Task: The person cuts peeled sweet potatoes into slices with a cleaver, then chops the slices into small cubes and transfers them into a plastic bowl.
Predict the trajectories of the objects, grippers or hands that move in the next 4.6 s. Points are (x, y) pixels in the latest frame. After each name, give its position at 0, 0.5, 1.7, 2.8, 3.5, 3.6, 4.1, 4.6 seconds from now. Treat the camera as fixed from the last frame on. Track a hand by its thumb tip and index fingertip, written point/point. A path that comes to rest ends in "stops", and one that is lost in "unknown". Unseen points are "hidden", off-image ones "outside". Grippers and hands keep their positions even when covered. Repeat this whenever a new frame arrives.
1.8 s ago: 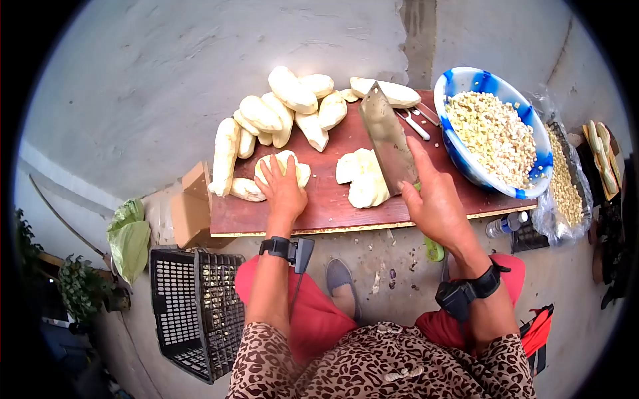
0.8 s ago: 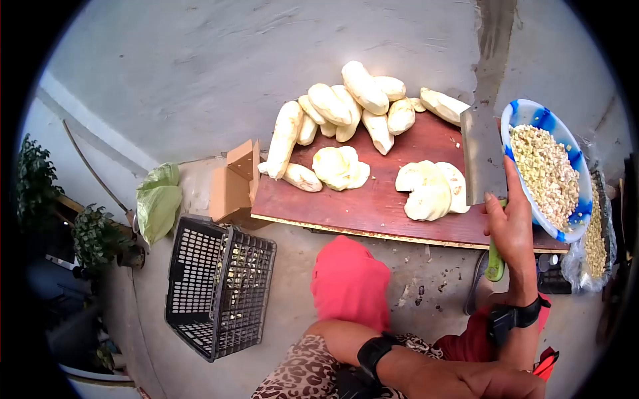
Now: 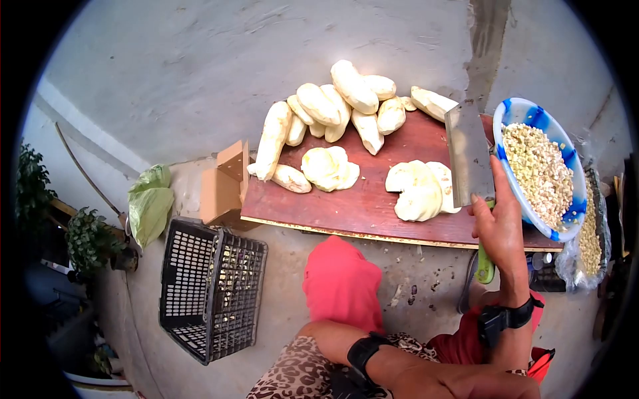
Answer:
cleaver with green handle: (472, 168) (489, 169) (488, 174) (497, 174) (508, 181) (508, 180) (487, 176) (505, 180)
fanned stack of sweet potato slices: (412, 192) (412, 192) (370, 179) (312, 150) stops
stack of large sweet potato slices: (441, 187) (441, 187) (441, 187) (443, 187) (413, 159) (394, 160) (373, 184) (378, 183)
right hand: (478, 200)/(492, 158) (494, 198)/(509, 159) (489, 202)/(507, 162) (500, 203)/(517, 161) (507, 212)/(526, 169) (508, 209)/(528, 167) (490, 208)/(505, 166) (508, 209)/(526, 167)

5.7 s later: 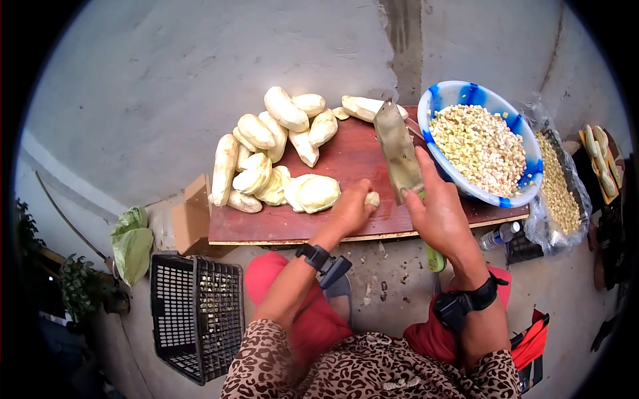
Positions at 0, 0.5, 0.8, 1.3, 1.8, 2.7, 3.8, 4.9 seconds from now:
cleaver with green handle: (401, 163) (400, 163) (396, 163) (389, 162) (384, 166) (389, 163) (386, 167) (371, 178)
stack of large sweet potato slices: (313, 193) (313, 193) (313, 193) (321, 197) (312, 195) (311, 193) (316, 193) (302, 212)
small round sweet potato slices: (371, 199) (314, 185) (315, 184) (325, 192) (332, 203) (373, 207) stops
left hand: (374, 207)/(366, 192) (322, 188)/(313, 178) (320, 190)/(312, 174) (331, 201)/(319, 183) (335, 212)/(322, 190) (348, 211)/(339, 183) (318, 215)/(314, 173) (308, 237)/(294, 194)

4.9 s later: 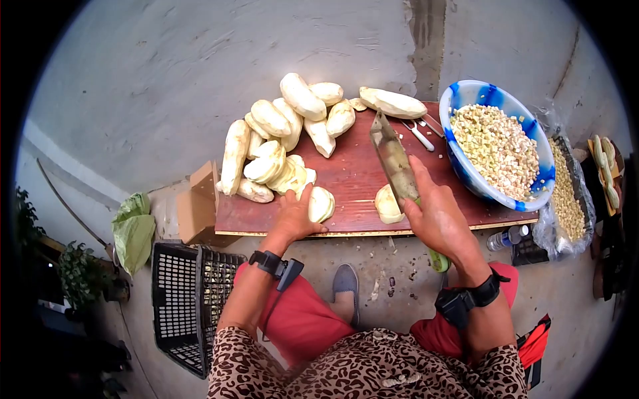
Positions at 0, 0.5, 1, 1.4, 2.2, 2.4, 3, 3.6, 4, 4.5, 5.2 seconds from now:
cleaver with green handle: (398, 174) (399, 171) (398, 170) (396, 170) (413, 165) (419, 173) (408, 198) (403, 193) stops
stack of large sweet potato slices: (316, 203) (335, 197) (346, 204) (346, 209) (309, 170) stops
left hand: (322, 230)/(309, 185) (344, 220)/(320, 179) (346, 208)/(337, 180) (343, 214)/(334, 194) (320, 164)/(314, 146) (378, 205)/(373, 178) (390, 221)/(383, 194) (384, 220)/(378, 196) (388, 220)/(379, 203) (382, 222)/(375, 205) (386, 218)/(391, 197)
right hand: (407, 201)/(416, 159) (408, 201)/(417, 160) (407, 200)/(416, 158) (406, 201)/(416, 158) (422, 198)/(432, 155) (431, 205)/(439, 165) (415, 244)/(423, 209) (412, 231)/(420, 197) (411, 230)/(415, 198) (409, 229)/(411, 200) (419, 233)/(419, 200)

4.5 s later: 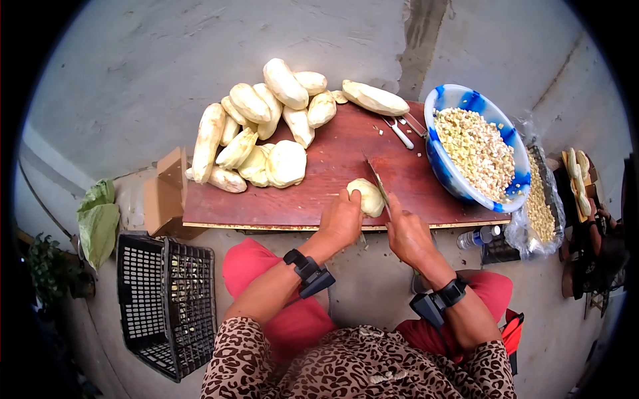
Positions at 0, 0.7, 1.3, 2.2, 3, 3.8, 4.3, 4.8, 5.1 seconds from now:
cleaver with green handle: (381, 192) (386, 188) (381, 188) (377, 183) (376, 184) (370, 182) (373, 178) (371, 182) (365, 176)
left hand: (361, 216)/(354, 200) (366, 213)/(373, 192) (367, 214)/(376, 197) (365, 213)/(373, 196) stops
right hand: (391, 225)/(393, 195) (401, 229)/(402, 197) (402, 242)/(399, 199) (398, 239)/(396, 195) (391, 233)/(391, 191) (389, 233)/(387, 190) (389, 227)/(392, 186) (392, 232)/(389, 189) (383, 226)/(381, 185)

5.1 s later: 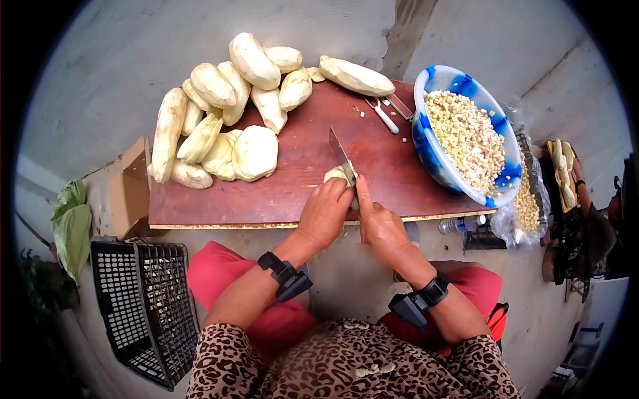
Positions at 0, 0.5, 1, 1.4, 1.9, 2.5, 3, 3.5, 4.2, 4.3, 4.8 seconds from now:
cleaver with green handle: (346, 167) (351, 169) (348, 176) (345, 168) (347, 179) (338, 165) (342, 177) (334, 163) (339, 178) (337, 177) (334, 162)
left hand: (344, 207)/(351, 190) (344, 207)/(349, 190) (343, 206)/(348, 192) (343, 210)/(346, 192) (342, 208)/(345, 193) (339, 209)/(344, 192) (338, 207)/(341, 192) (337, 206)/(341, 192) (337, 206)/(337, 192) stops
right hand: (367, 223)/(365, 178) (373, 227)/(374, 182) (373, 236)/(370, 186) (364, 222)/(365, 179) (373, 237)/(371, 194) (357, 221)/(358, 176) (368, 236)/(365, 191) (353, 218)/(355, 175) (365, 236)/(363, 193) (364, 235)/(360, 190) (352, 215)/(356, 172)

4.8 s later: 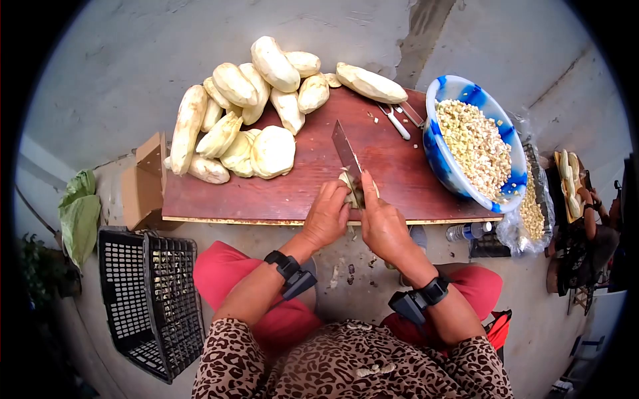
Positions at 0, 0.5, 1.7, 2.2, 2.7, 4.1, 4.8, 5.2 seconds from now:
cleaver with green handle: (349, 163) (347, 177) (341, 164) (385, 155) (414, 156) (366, 166) stops
small round sweet potato slices: (356, 189) (360, 189) (360, 189) (365, 193) (370, 196) (352, 183) stops
left hand: (347, 206)/(349, 192) (345, 203)/(347, 194) (341, 202)/(343, 193) (363, 193)/(368, 175) (376, 212)/(381, 199) (356, 193)/(345, 167) (352, 201)/(357, 178) (353, 199)/(356, 178)
right hand: (365, 214)/(370, 173) (371, 231)/(367, 188) (358, 215)/(361, 175) (391, 202)/(410, 156) (416, 207)/(441, 160) (377, 221)/(380, 179) stops

